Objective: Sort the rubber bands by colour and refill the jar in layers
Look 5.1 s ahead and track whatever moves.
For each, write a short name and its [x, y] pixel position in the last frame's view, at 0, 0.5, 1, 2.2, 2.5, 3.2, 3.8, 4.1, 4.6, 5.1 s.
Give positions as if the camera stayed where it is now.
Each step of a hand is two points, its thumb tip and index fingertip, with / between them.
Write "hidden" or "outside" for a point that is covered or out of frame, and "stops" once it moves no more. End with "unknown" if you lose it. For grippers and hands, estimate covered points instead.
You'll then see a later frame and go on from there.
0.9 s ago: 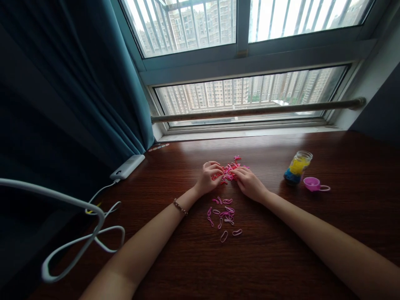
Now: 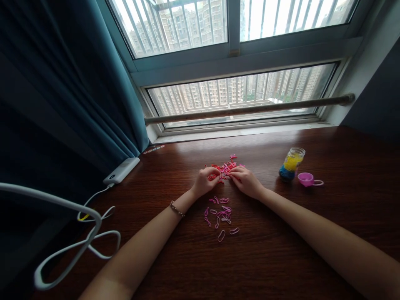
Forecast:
pink rubber band: [221, 176] [225, 188] [226, 190] hidden hidden hidden hidden hidden hidden hidden
pink rubber band: hidden hidden [235, 168] [222, 182] [218, 191] [219, 193] [219, 193] [219, 193] hidden hidden
pink rubber band: hidden hidden hidden hidden hidden hidden hidden [219, 172] [226, 184] hidden
pink rubber band: hidden hidden hidden hidden hidden hidden hidden hidden [236, 168] [221, 186]
left hand: [221, 176]/[222, 176] [222, 188]/[225, 192] [222, 190]/[225, 193] [219, 177]/[220, 177] [218, 171]/[219, 171] [218, 172]/[220, 171] [218, 172]/[221, 170] [218, 172]/[220, 171] [226, 184]/[228, 182] [219, 176]/[219, 174]
right hand: [232, 176]/[226, 177] [237, 172]/[233, 172] [236, 168]/[233, 169] [226, 184]/[223, 185] [221, 191]/[218, 192] [230, 180]/[226, 181] [234, 173]/[229, 173] [235, 172]/[230, 172] [237, 170]/[233, 169] [228, 188]/[223, 189]

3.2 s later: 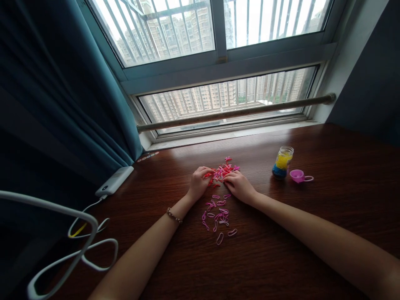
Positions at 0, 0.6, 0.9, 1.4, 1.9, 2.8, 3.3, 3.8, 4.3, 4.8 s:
pink rubber band: hidden hidden [215, 175] [222, 187] hidden hidden hidden hidden hidden hidden
pink rubber band: hidden hidden hidden [231, 170] [218, 188] [216, 197] stops
left hand: [214, 175]/[216, 174] [214, 175]/[217, 173] [214, 176]/[215, 175] [222, 187]/[224, 185] [215, 179]/[215, 178] [209, 172]/[208, 172] [214, 177]/[214, 171] [214, 180]/[215, 180] [215, 180]/[214, 180] [211, 176]/[212, 176]
right hand: [226, 182]/[222, 184] [229, 175]/[225, 176] [230, 174]/[226, 174] [233, 172]/[229, 171] [224, 190]/[219, 192] [223, 197]/[218, 200] [228, 177]/[222, 176] [226, 181]/[219, 178] [231, 176]/[224, 172] [231, 175]/[224, 173]

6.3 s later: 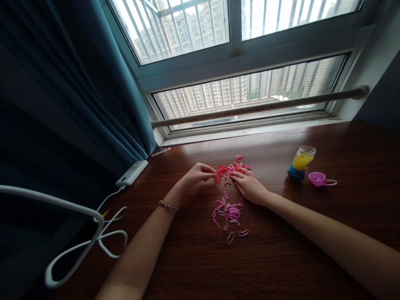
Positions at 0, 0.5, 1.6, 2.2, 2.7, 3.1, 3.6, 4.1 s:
pink rubber band: hidden [237, 173] [219, 207] hidden hidden hidden hidden hidden
pink rubber band: hidden hidden hidden hidden hidden hidden [215, 170] [232, 192]
left hand: [217, 179]/[218, 179] [215, 175]/[215, 175] [215, 171]/[216, 171] [223, 181]/[224, 184] [218, 176]/[223, 172] [215, 174]/[221, 172] [217, 170]/[217, 169] [231, 191]/[232, 192]
right hand: [235, 183]/[229, 177] [239, 174]/[236, 174] [225, 213]/[220, 209] [232, 181]/[226, 174] [234, 178]/[227, 172] [242, 168]/[236, 166] [242, 168]/[240, 165] [242, 167]/[242, 166]

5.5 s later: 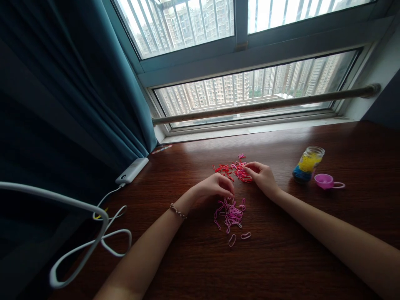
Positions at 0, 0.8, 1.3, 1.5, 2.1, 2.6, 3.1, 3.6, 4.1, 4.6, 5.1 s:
pink rubber band: hidden hidden [253, 167] [253, 168] [230, 197] hidden hidden hidden hidden hidden hidden
pink rubber band: hidden hidden hidden hidden hidden hidden hidden [250, 167] [250, 165] [220, 206] hidden
pink rubber band: hidden hidden hidden hidden hidden hidden hidden hidden hidden [222, 165] [242, 199]
left hand: [234, 198]/[234, 195] [231, 183]/[237, 178] [231, 183]/[236, 180] [231, 183]/[236, 180] [230, 183]/[236, 180] [235, 188]/[235, 188] [229, 176]/[233, 173] [233, 175]/[238, 169] [228, 170]/[229, 166] [222, 166]/[223, 164] [240, 195]/[235, 199]
right hand: [245, 168]/[244, 168] [249, 166]/[246, 168] [257, 163]/[252, 163] [256, 161]/[252, 161] [236, 194]/[234, 201] [253, 170]/[253, 159] [247, 169]/[246, 163] [255, 166]/[251, 165] [254, 165]/[251, 165] [227, 205]/[223, 205] [250, 166]/[246, 161]

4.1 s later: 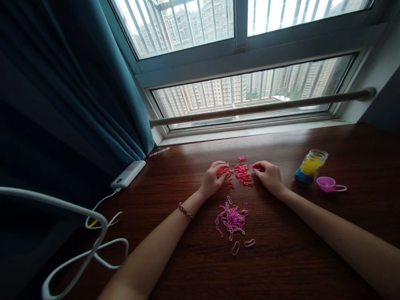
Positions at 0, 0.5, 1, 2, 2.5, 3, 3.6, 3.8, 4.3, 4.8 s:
pink rubber band: [252, 167] [223, 212] hidden hidden hidden hidden hidden hidden hidden hidden
pink rubber band: hidden [223, 168] [245, 204] hidden hidden hidden hidden hidden hidden hidden
pink rubber band: hidden hidden hidden [250, 165] [229, 187] hidden hidden hidden hidden hidden
pink rubber band: hidden hidden hidden hidden [224, 167] [241, 211] hidden hidden hidden hidden
left hand: [230, 174]/[231, 169] [223, 169]/[224, 167] [243, 199]/[237, 203] [230, 177]/[235, 174] [225, 170]/[224, 167] [239, 212]/[242, 209] [237, 186]/[243, 182] [234, 183]/[238, 182] [237, 186]/[242, 182] [224, 170]/[224, 169]
right hand: [255, 168]/[252, 168] [230, 210]/[226, 211] [252, 169]/[248, 164] [254, 165]/[250, 164] [237, 189]/[232, 187] [257, 170]/[248, 171] [261, 168]/[251, 166] [258, 166]/[252, 166] [256, 165]/[253, 165] [245, 174]/[242, 174]

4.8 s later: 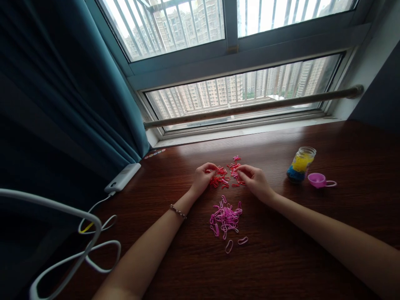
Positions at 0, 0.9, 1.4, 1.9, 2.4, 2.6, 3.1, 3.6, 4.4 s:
pink rubber band: hidden hidden [242, 169] [217, 207] hidden hidden hidden hidden hidden
pink rubber band: hidden hidden hidden hidden hidden [238, 174] [223, 199] hidden hidden
pink rubber band: hidden hidden hidden hidden hidden hidden [220, 170] [232, 208] hidden
left hand: [218, 170]/[218, 169] [228, 184]/[228, 183] [223, 181]/[224, 182] [221, 173]/[221, 172] [226, 180]/[230, 179] [227, 180]/[231, 180] [221, 174]/[223, 173] [230, 209]/[235, 206] [230, 183]/[235, 174]
right hand: [238, 173]/[235, 174] [240, 177]/[233, 178] [244, 170]/[242, 170] [225, 204]/[221, 202] [239, 177]/[235, 178] [240, 175]/[236, 177] [227, 201]/[225, 199] [245, 173]/[242, 166] [243, 168]/[244, 165]

